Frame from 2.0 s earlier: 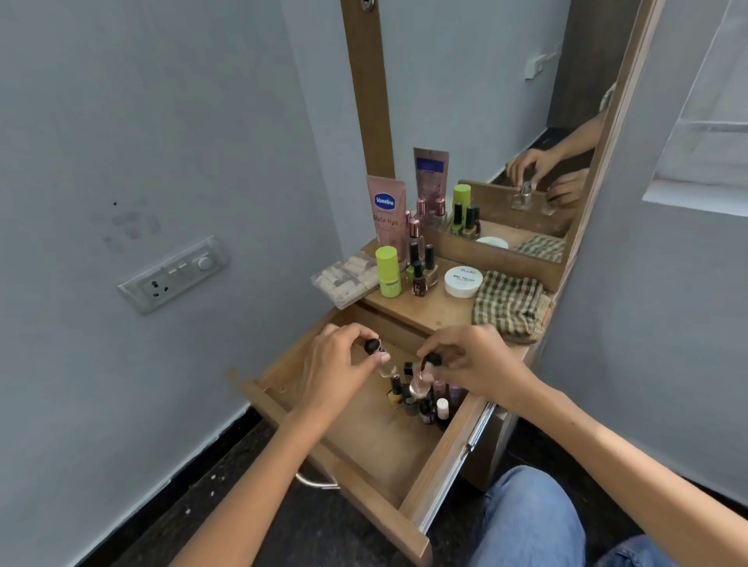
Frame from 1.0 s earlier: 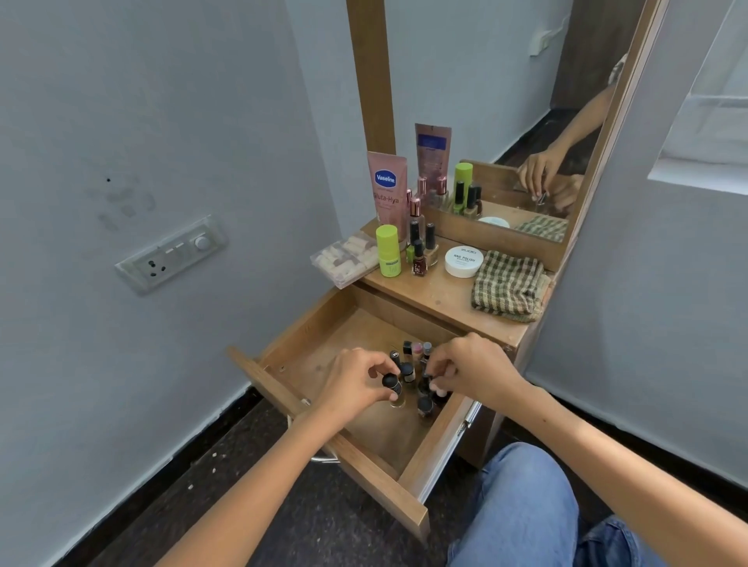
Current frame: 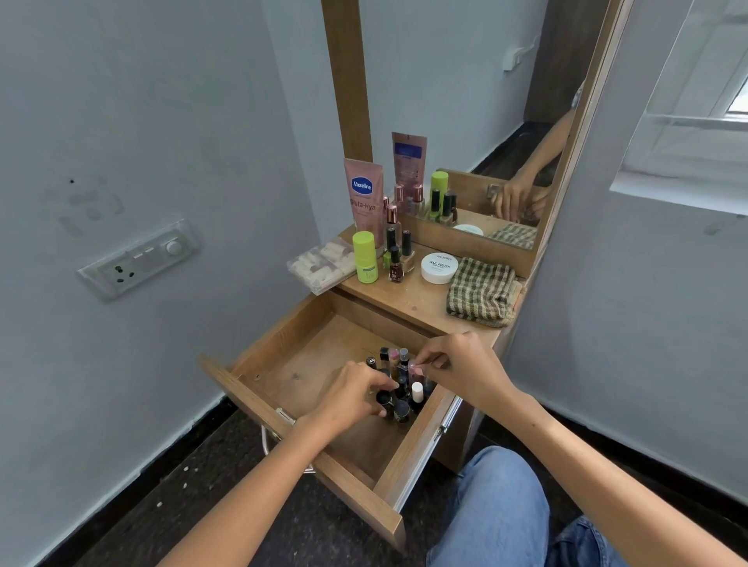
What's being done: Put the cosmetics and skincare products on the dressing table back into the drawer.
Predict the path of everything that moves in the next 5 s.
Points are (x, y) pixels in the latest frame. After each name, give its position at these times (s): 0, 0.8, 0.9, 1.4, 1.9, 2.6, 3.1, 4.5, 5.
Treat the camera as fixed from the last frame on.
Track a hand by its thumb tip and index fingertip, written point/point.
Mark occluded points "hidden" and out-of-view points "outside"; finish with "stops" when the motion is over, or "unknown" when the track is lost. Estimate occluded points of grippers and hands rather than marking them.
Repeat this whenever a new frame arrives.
dark red nail polish: (395, 268) (396, 275) (396, 276) (396, 281) (372, 321) (337, 375) (342, 390) (360, 397) (362, 397)
beige nail polish with black cap: (407, 255) (407, 255) (407, 255) (406, 249) (408, 282) (362, 382) (372, 402) stops
left hand: (388, 412)/(399, 380) (396, 289)/(398, 262) (397, 287)/(400, 264) (397, 286)/(406, 266) (380, 315)/(382, 295) (345, 369)/(345, 351) (349, 385)/(349, 364) (362, 396)/(366, 386) (361, 376)/(368, 352)
right hand: (420, 366)/(414, 365) (432, 279)/(423, 275) (434, 278)/(424, 274) (421, 256)/(412, 225) (421, 275)/(417, 273) (363, 374)/(361, 362) (370, 394)/(359, 386) (406, 374)/(398, 370) (404, 358)/(397, 356)

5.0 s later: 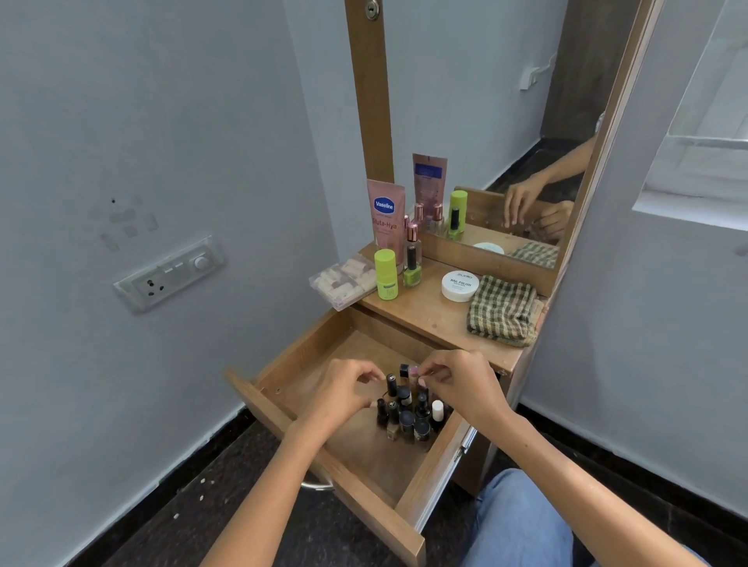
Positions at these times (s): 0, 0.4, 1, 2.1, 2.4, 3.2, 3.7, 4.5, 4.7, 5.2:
green nail polish with black cap: (411, 270) (419, 278) (433, 292) (409, 439) (413, 443) stops
lime green roll-on bottle: (386, 274) (386, 274) (386, 274) (386, 274) (386, 274) (386, 274) (391, 281) (381, 396) (387, 428) (396, 461)
left hand: (382, 394)/(388, 369) (416, 270)/(423, 232) (431, 281)/(438, 276) (384, 382)/(388, 367) (387, 386)/(391, 372) (391, 321)/(388, 302) (395, 276)/(390, 248) (388, 384)/(380, 356) (363, 383)/(355, 356) (371, 397)/(367, 369)
right hand: (424, 376)/(417, 374) (445, 308)/(438, 301) (452, 308)/(452, 293) (406, 438)/(395, 421) (415, 435)/(397, 430) (429, 376)/(423, 367) (430, 339)/(424, 335) (375, 400)/(382, 362) (382, 437)/(386, 396) (397, 472)/(384, 440)

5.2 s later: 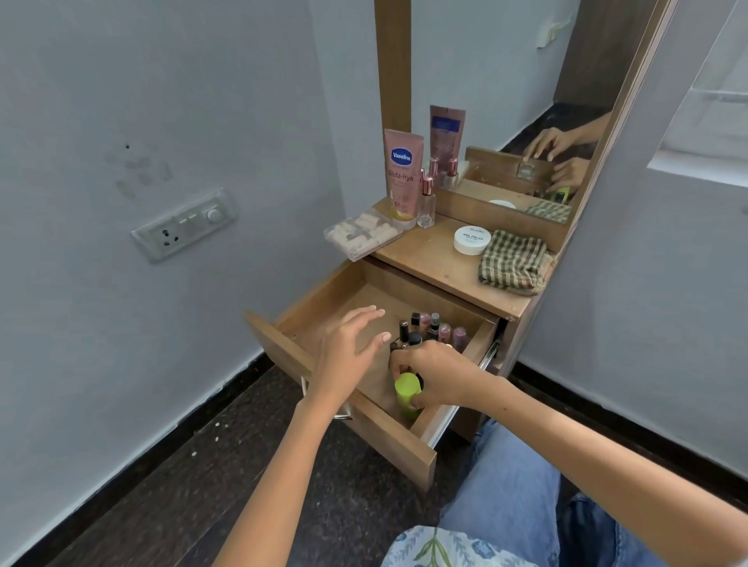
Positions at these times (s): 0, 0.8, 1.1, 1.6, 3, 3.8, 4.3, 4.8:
clear perfume bottle with rose-gold cap: (427, 203) (427, 203) (427, 203) (428, 201) (415, 221) (412, 223) (410, 229) (370, 277)
pink perfume bottle with rose-gold cap: (422, 189) (422, 189) (422, 189) (422, 189) (422, 189) (426, 199) (439, 225) (411, 286)
left hand: (389, 334)/(384, 311) (425, 263)/(415, 231) (433, 229)/(421, 195) (424, 237)/(417, 210) (426, 230)/(412, 219) (424, 232)/(408, 221) (420, 237)/(407, 224) (378, 290)/(365, 268)
right hand: (410, 402)/(398, 375) (444, 281)/(444, 272) (449, 219)/(450, 192) (427, 204)/(434, 180) (433, 210)/(425, 169) (426, 198)/(428, 184) (437, 217)/(444, 196) (409, 279)/(425, 255)

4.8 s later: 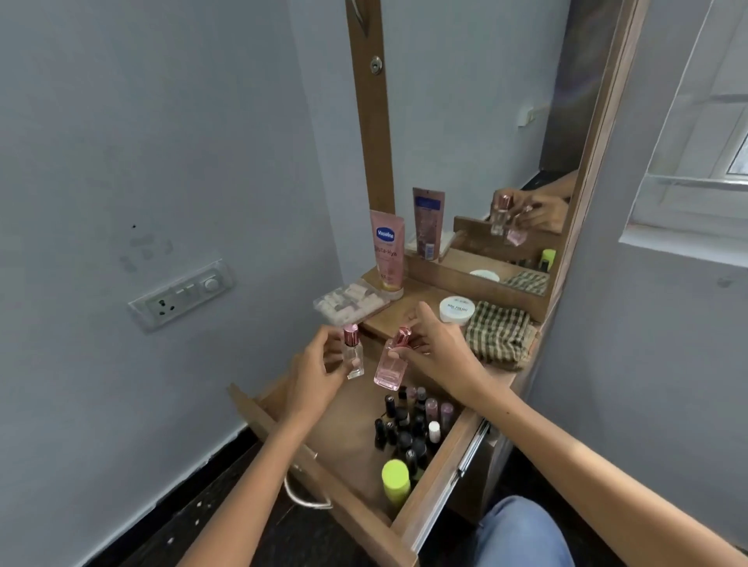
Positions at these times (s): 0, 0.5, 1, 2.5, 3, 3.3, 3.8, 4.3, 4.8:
clear perfume bottle with rose-gold cap: (353, 352) (336, 386) (333, 392) (363, 461) stops
pink perfume bottle with rose-gold cap: (393, 362) (369, 446) (370, 464) (375, 479) (376, 476) stops
clear plastic box of press-on nails: (351, 303) (351, 303) (351, 303) (351, 303) (351, 303) (351, 303) (351, 303) (351, 300) (326, 336)
left hand: (361, 365)/(348, 343) (342, 400)/(332, 374) (340, 405)/(329, 381) (355, 471)/(368, 446) (357, 467)/(371, 442) (348, 432)/(368, 405) (364, 332)/(359, 308) (327, 356)/(339, 336) (310, 370)/(322, 345)
right hand: (390, 355)/(405, 332) (369, 436)/(363, 405) (374, 461)/(357, 435) (375, 456)/(373, 450) (377, 452)/(376, 447) (389, 437)/(390, 432) (400, 353)/(397, 350) (403, 353)/(398, 353) (363, 373)/(350, 340)

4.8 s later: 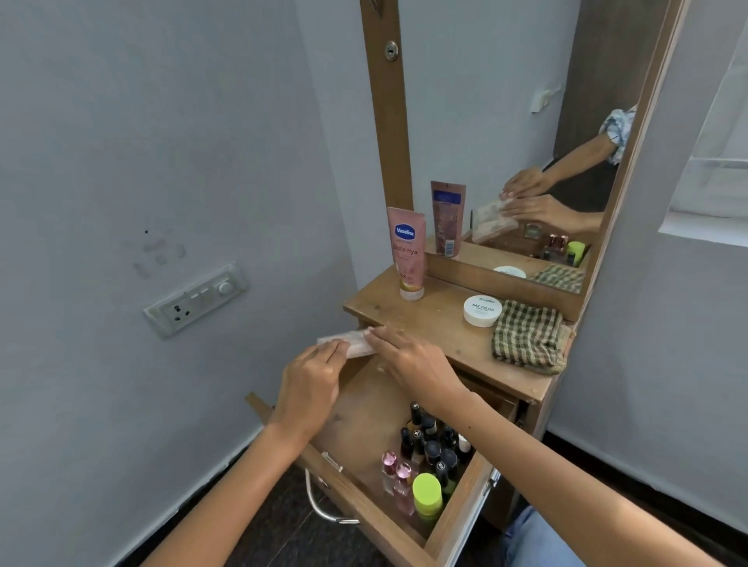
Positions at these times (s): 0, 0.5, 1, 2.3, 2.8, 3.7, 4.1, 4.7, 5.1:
clear plastic box of press-on nails: (348, 344) (365, 392) (370, 376) (374, 386) stops
small round white jar: (482, 310) (482, 310) (482, 310) (482, 310) (482, 310) (435, 341) (391, 374) (355, 410) (365, 402)
left hand: (331, 378)/(343, 352) (354, 414)/(360, 403) (360, 402)/(370, 395) (414, 411)/(419, 395) (425, 411)/(423, 388) (424, 370)/(414, 337) (399, 395)/(384, 358) (355, 431)/(350, 396) (365, 422)/(361, 385)
right hand: (387, 381)/(372, 346) (401, 388)/(386, 382) (400, 380)/(386, 375) (437, 411)/(427, 410) (443, 383)/(435, 384) (445, 370)/(437, 351) (409, 380)/(395, 367) (414, 386)/(406, 389) (421, 387)/(410, 389)

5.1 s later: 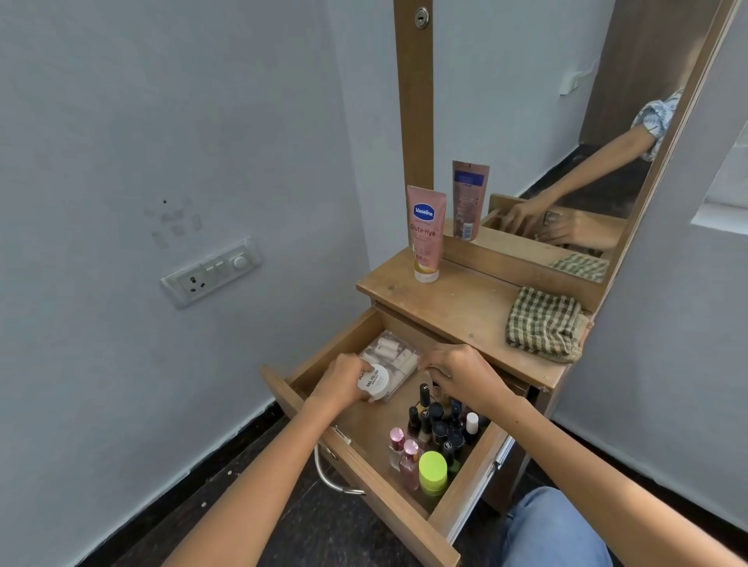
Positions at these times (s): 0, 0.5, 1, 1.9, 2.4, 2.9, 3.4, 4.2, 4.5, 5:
small round white jar: (374, 380) (357, 388) (363, 397) (336, 401) stops
pink Vaseline lotion tube: (427, 231) (427, 231) (427, 231) (427, 231) (427, 231) (428, 241) (400, 306) (388, 329) (383, 362) (393, 392)
left hand: (373, 400)/(370, 364) (351, 402)/(347, 380) (367, 400)/(365, 378) (393, 402)/(392, 381) (420, 263)/(415, 225) (435, 218)/(440, 209) (404, 261)/(415, 255) (407, 350)/(377, 308) (401, 382)/(382, 354) (399, 396)/(390, 381)
right hand: (431, 369)/(420, 370) (435, 370)/(423, 369) (434, 373)/(422, 373) (427, 368)/(420, 342) (440, 306)/(444, 269) (451, 297)/(454, 265) (418, 286)/(414, 270) (408, 320)/(412, 306) (419, 340)/(415, 326) (432, 350)/(426, 341)

